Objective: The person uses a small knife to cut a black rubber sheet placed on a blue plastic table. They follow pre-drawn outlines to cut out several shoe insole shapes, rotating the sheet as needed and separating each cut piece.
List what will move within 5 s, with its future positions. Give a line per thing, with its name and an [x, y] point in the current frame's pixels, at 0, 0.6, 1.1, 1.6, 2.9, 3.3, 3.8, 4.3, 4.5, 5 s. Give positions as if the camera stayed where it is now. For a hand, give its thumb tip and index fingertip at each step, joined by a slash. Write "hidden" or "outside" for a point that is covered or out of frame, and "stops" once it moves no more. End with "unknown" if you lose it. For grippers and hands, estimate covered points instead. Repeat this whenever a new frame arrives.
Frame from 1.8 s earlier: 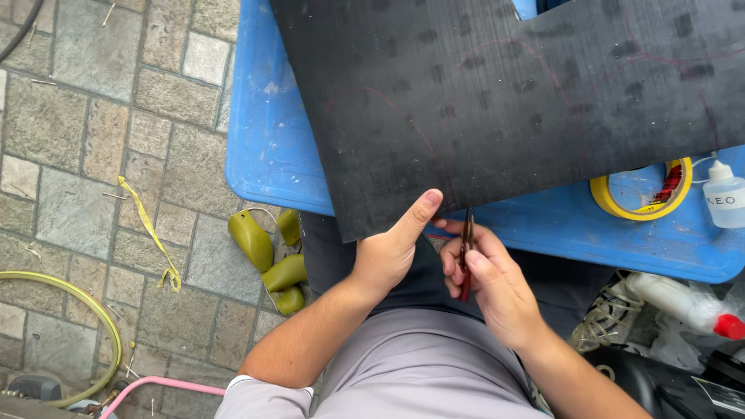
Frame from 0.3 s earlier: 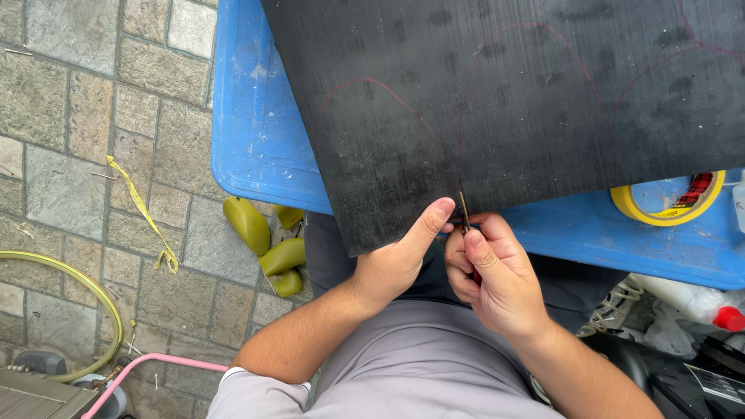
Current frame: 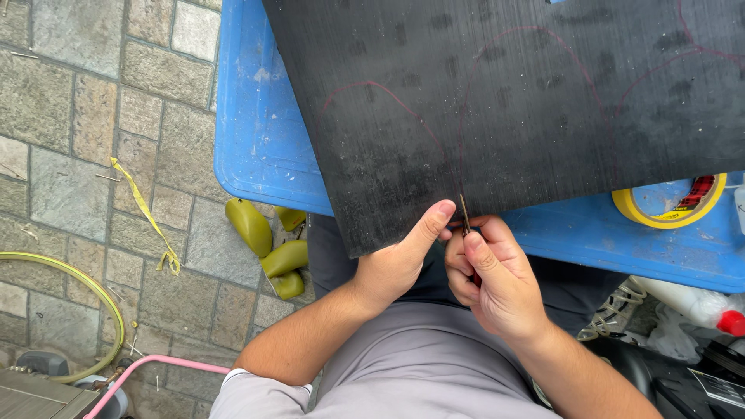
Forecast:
black rubber sheet: [489, 84] [488, 83] [488, 83] [488, 82] [480, 87] [478, 86] stops
red-handled scissors: [467, 228] [466, 228] [466, 218] [465, 219] [459, 205] [456, 198] [451, 198] [449, 196] [444, 185] [447, 187]
left hand: [445, 210]/[447, 209] [444, 210]/[446, 211] [444, 209]/[449, 210] [444, 210]/[448, 213] [440, 215]/[450, 224] [437, 212]/[445, 225] [423, 200]/[430, 205] [429, 202]/[438, 214] [426, 203]/[436, 206] [424, 203]/[439, 213]
right hand: [479, 237]/[452, 232] [476, 235]/[451, 232] [477, 226]/[456, 227] [476, 226]/[456, 218] [469, 210]/[453, 243] [466, 202]/[454, 244] [462, 202]/[452, 246] [462, 200]/[452, 242] [457, 190]/[449, 234] [458, 193]/[446, 235]

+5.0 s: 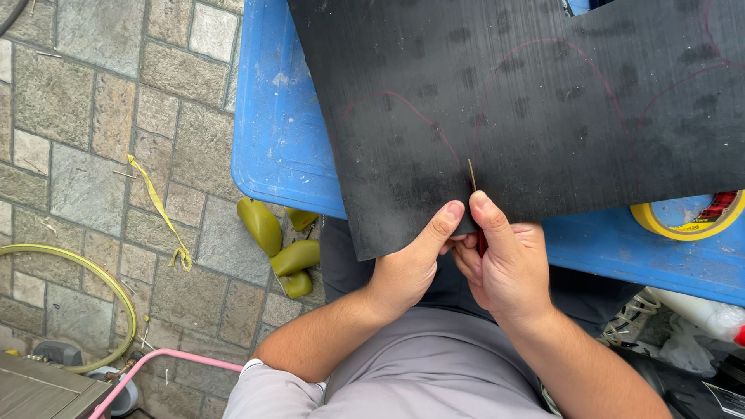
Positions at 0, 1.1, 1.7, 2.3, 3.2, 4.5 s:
black rubber sheet: [506, 92] [506, 89] [521, 96] [533, 101] [501, 127] [475, 132]
red-handled scissors: [475, 193] [477, 183] [506, 217] [515, 242] [490, 243] [477, 239]
left hand: [451, 209]/[466, 219] [459, 212]/[466, 207] [460, 211]/[470, 206] [486, 236]/[489, 235] [433, 249]/[444, 235] [387, 252]/[395, 218]
right hand: [487, 199]/[473, 242] [489, 184]/[475, 218] [510, 243]/[507, 274] [510, 284]/[529, 281] [485, 249]/[503, 253] [484, 220]/[471, 235]

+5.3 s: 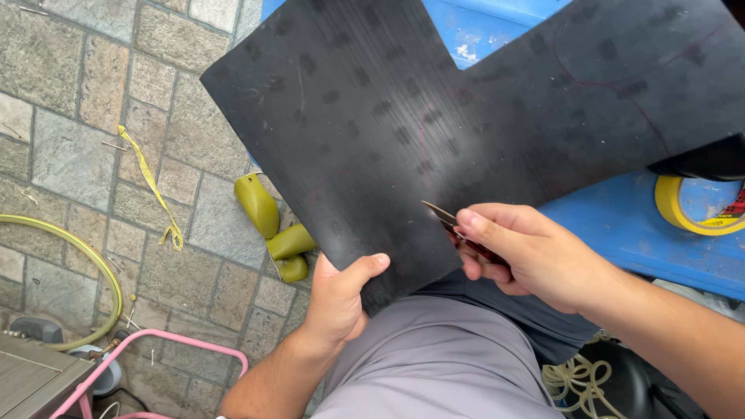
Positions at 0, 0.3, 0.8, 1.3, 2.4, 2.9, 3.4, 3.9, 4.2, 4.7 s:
black rubber sheet: [448, 122] [437, 115] [435, 116] [434, 113] [430, 109] stops
red-handled scissors: [460, 228] [447, 224] [452, 220] [449, 215] [442, 212] [439, 206] [433, 202] [429, 198] [423, 193] [424, 193]
left hand: [381, 261]/[375, 220] [354, 249]/[316, 206] [418, 261]/[421, 231] [427, 271]/[431, 237] [427, 267]/[431, 235] [425, 261]/[430, 231] [423, 259]/[429, 231] stops
right hand: [466, 218]/[460, 255] [449, 207]/[452, 242] [459, 205]/[456, 239] [457, 202]/[459, 232] [452, 205]/[449, 229] [447, 195]/[454, 229] [445, 196]/[451, 225] [437, 190]/[444, 223] [429, 184]/[440, 218] [433, 186]/[439, 216]

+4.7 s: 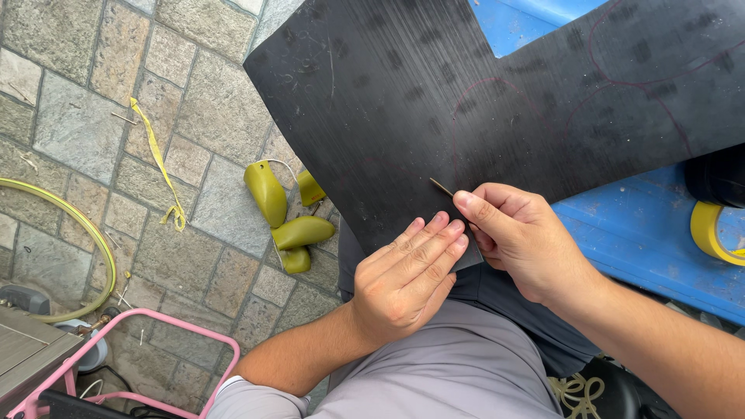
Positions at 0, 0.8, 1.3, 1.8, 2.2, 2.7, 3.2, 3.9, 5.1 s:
black rubber sheet: [477, 111] [479, 106] [483, 105] [467, 102] [593, 22] outside outside outside outside
red-handled scissors: [456, 199] [451, 188] [456, 187] [453, 173] [500, 283] outside outside [622, 193] [620, 178]
left hand: [449, 262]/[461, 234] [452, 258]/[465, 234] [448, 276]/[453, 244] [375, 174]/[353, 110] [394, 204]/[382, 57] [607, 267]/outside [650, 115]/[677, 24] [573, 153]/[579, 121] [569, 157]/[571, 140]
right hand: [467, 192]/[469, 223] [460, 182]/[469, 218] [468, 183]/[468, 211] [463, 168]/[441, 196] [517, 289]/[474, 279] outside outside/[709, 205] [648, 190]/[594, 222] [637, 185]/[588, 208]

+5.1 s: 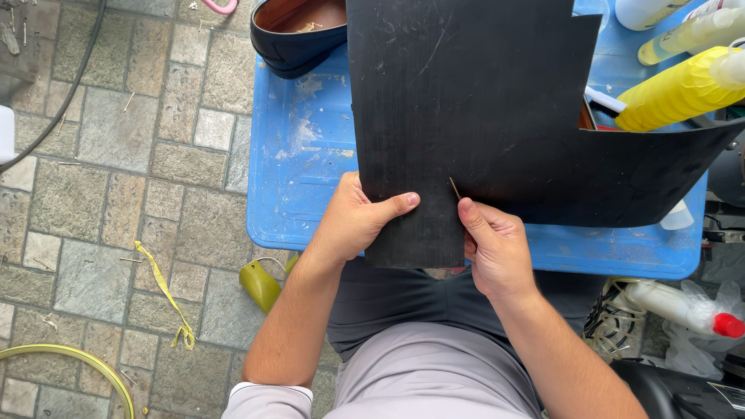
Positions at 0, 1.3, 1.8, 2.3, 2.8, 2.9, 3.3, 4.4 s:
red-handled scissors: [460, 200] [466, 194] [460, 192] [460, 183] [460, 186] [462, 184] [460, 179] [461, 174]
left hand: [414, 199]/[418, 189] [422, 203]/[426, 187] [419, 207]/[422, 191] [422, 195]/[428, 184] [423, 197]/[428, 182] [424, 197]/[429, 182] [426, 199]/[429, 184] [424, 186]/[430, 177]
right hand: [469, 202]/[452, 224] [474, 199]/[454, 213] [471, 199]/[450, 209] [470, 188]/[455, 207] [470, 189]/[457, 210] [473, 190]/[457, 209] [473, 188]/[454, 205] [472, 183]/[452, 199]

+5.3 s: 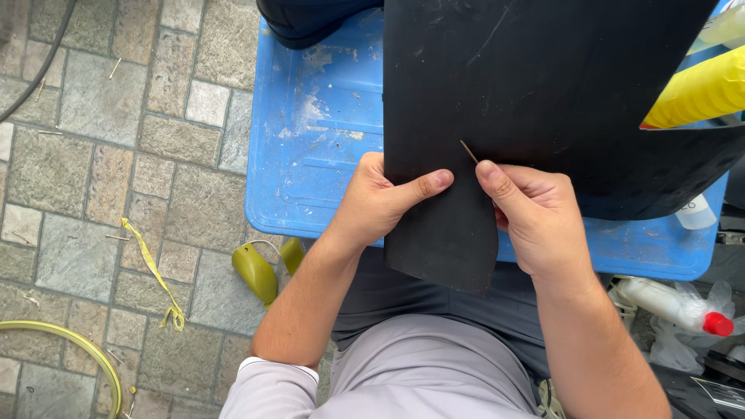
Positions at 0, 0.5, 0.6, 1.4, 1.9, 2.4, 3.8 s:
black rubber sheet: [538, 107] [538, 105] [538, 105] [542, 102] [546, 103] [544, 103] [509, 85]
red-handled scissors: [476, 161] [472, 156] [472, 154] [489, 147] [482, 152] [475, 151] [436, 143]
left hand: [444, 177]/[449, 171] [442, 173]/[446, 168] [441, 172]/[447, 167] [456, 172]/[465, 165] [452, 168]/[459, 165] [456, 181]/[463, 174] [435, 171]/[442, 166]
right hand: [492, 173]/[471, 178] [484, 166]/[468, 182] [483, 165]/[469, 177] [509, 151]/[494, 180] [496, 155]/[492, 180] [495, 157]/[490, 180] [442, 144]/[458, 151]

